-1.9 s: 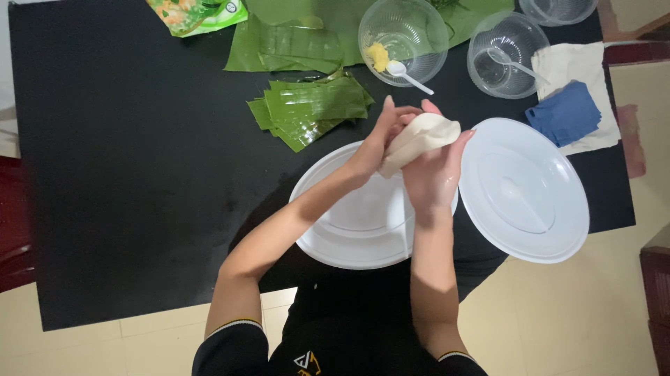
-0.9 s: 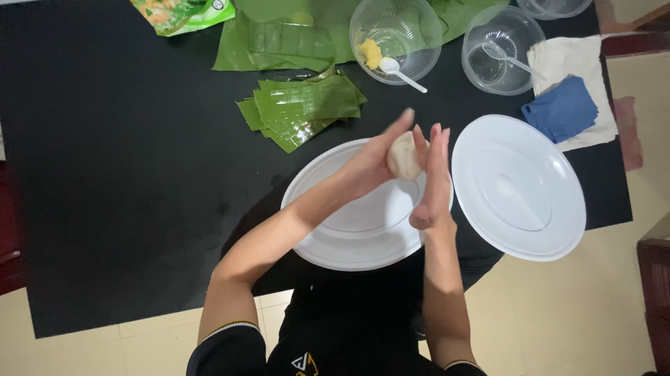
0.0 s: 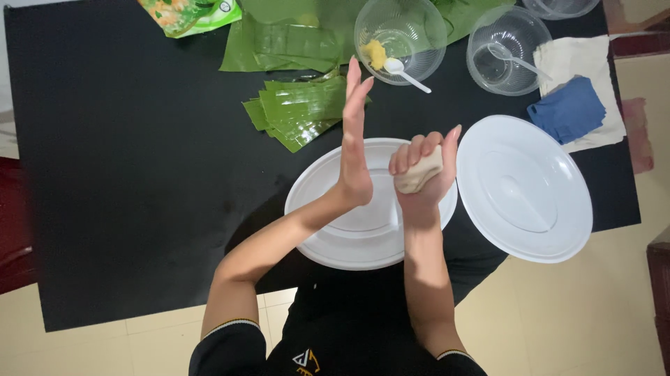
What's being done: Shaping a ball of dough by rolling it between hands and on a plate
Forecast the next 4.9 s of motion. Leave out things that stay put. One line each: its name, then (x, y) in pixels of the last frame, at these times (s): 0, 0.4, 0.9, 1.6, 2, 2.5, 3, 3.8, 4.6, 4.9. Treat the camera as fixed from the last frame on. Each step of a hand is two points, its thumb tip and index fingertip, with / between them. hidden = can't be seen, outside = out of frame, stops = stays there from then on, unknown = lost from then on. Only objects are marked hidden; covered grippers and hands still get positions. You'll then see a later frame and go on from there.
white dough ball: (420, 170) (415, 180) (406, 162) (386, 165) (416, 155) (426, 177) (415, 195) (397, 191) (391, 189) (412, 205)
left hand: (348, 138)/(370, 80) (374, 122)/(389, 91) (398, 128)/(407, 124) (386, 112)/(415, 136) (364, 120)/(429, 117) (372, 136)/(453, 146) (367, 120)/(411, 114) (404, 143)/(422, 155) (350, 117)/(405, 116) (365, 139)/(421, 121)
right hand: (456, 131)/(424, 157) (458, 144)/(418, 168) (490, 189)/(475, 129) (468, 241)/(452, 164) (389, 231)/(412, 146) (417, 200)/(408, 155) (478, 162)/(431, 192) (463, 172)/(499, 132) (378, 240)/(388, 143) (432, 214)/(415, 156)

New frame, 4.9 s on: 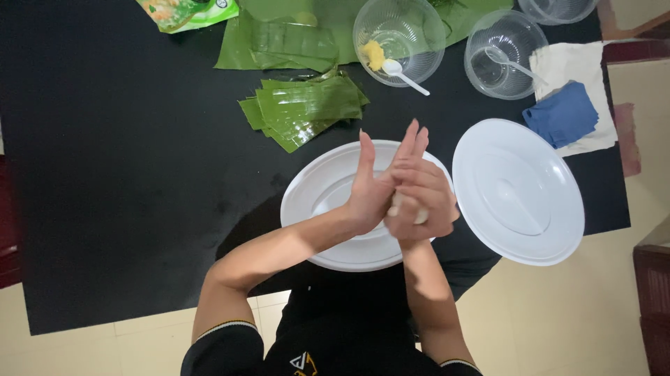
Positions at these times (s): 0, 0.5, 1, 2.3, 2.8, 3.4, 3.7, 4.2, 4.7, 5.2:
white dough ball: (408, 208) (415, 198) (409, 192) (397, 181) (410, 207) (394, 187) (403, 185) (381, 164) (385, 172) (392, 164)
left hand: (362, 141)/(418, 123) (363, 129)/(405, 130) (373, 143)/(410, 148) (356, 128)/(408, 127) (365, 126)/(404, 117) (367, 125)/(397, 103) (432, 184)/(430, 143) (379, 119)/(406, 140) (364, 115)/(398, 149) (348, 123)/(414, 128)
right hand: (430, 217)/(412, 159) (481, 169)/(433, 182) (443, 148)/(463, 120) (410, 239)/(394, 146) (442, 209)/(402, 191) (469, 158)/(428, 177) (445, 147)/(432, 141) (462, 138)/(481, 119) (453, 218)/(427, 148) (390, 172)/(394, 121)

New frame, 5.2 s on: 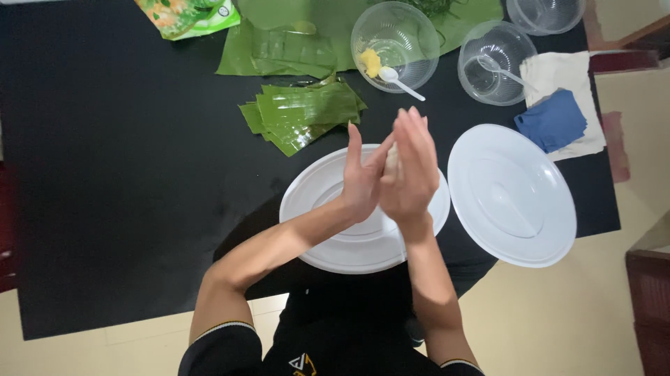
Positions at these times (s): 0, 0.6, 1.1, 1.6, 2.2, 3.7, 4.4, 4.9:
white dough ball: (393, 165) (427, 184) (407, 197) (397, 191) (374, 173) (389, 183) (381, 164) (397, 174)
left hand: (349, 125)/(413, 131) (346, 133)/(420, 131) (358, 126)/(395, 121) (381, 138)/(414, 145) (362, 111)/(387, 156) (373, 142)/(421, 144) (357, 117)/(388, 142) (355, 128)/(412, 129)
right hand: (392, 171)/(395, 123) (461, 175)/(419, 176) (459, 154)/(424, 189) (437, 155)/(479, 111) (448, 221)/(440, 154) (459, 178)/(440, 133) (431, 213)/(436, 145) (384, 208)/(408, 122)

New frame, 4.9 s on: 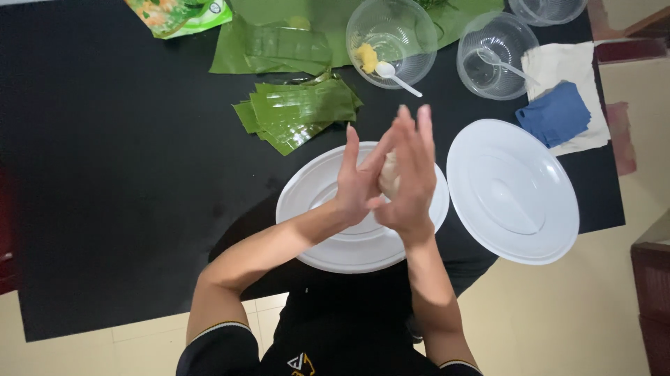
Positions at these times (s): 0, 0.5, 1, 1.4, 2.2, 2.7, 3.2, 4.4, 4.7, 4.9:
white dough ball: (390, 174) (412, 182) (407, 190) (397, 180) (371, 164) (393, 160) (417, 189) (377, 176) (391, 168) (395, 173)
left hand: (348, 127)/(407, 126) (328, 125)/(404, 102) (340, 119)/(382, 109) (366, 132)/(403, 121) (374, 122)/(383, 165) (350, 133)/(415, 137) (355, 147)/(429, 137) (381, 119)/(388, 164) (349, 121)/(401, 123) (347, 125)/(394, 119)
right hand: (375, 212)/(400, 121) (422, 168)/(413, 151) (456, 152)/(420, 172) (433, 149)/(433, 134) (484, 205)/(471, 156) (371, 217)/(396, 130) (449, 183)/(416, 174) (464, 203)/(456, 159) (405, 219)/(410, 132) (378, 215)/(399, 136)

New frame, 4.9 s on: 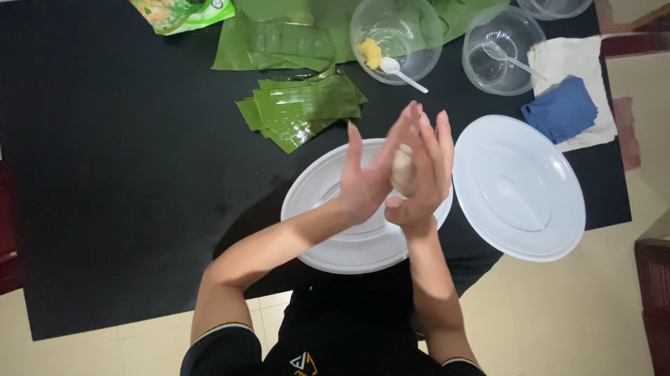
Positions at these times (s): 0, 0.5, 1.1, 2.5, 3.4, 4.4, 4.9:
white dough ball: (403, 170) (422, 180) (406, 175) hidden (361, 176) (361, 169) (400, 152)
left hand: (353, 122)/(401, 115) (342, 122)/(383, 87) (403, 140)/(434, 125) (343, 140)/(369, 184) (379, 177)/(369, 165) (304, 139)/(364, 145) (308, 134)/(373, 135)
right hand: (387, 213)/(407, 133) (467, 155)/(435, 169) (465, 170)/(444, 151) (348, 172)/(363, 179) (376, 187)/(377, 137) (330, 183)/(344, 150) (381, 143)/(379, 141)

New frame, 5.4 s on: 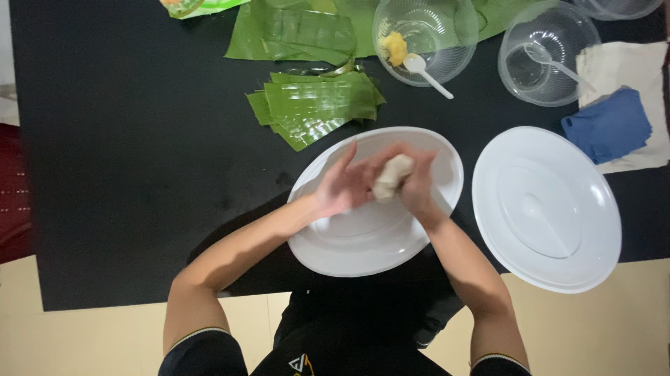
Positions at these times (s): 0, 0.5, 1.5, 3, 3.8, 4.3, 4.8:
white dough ball: (392, 176) (367, 181) hidden (377, 180) (365, 200) (372, 189) (362, 181)
left hand: (353, 143)/(388, 156) (368, 157)/(388, 164) (331, 141)/(389, 172) (325, 152)/(390, 151) (343, 150)/(383, 148) (393, 198)/(390, 159) (350, 155)/(372, 171)
right hand: (436, 155)/(380, 177) (428, 205)/(394, 130) (348, 209)/(355, 192) (338, 210)/(366, 144) (406, 189)/(362, 165) (399, 189)/(399, 121) (446, 163)/(409, 118)

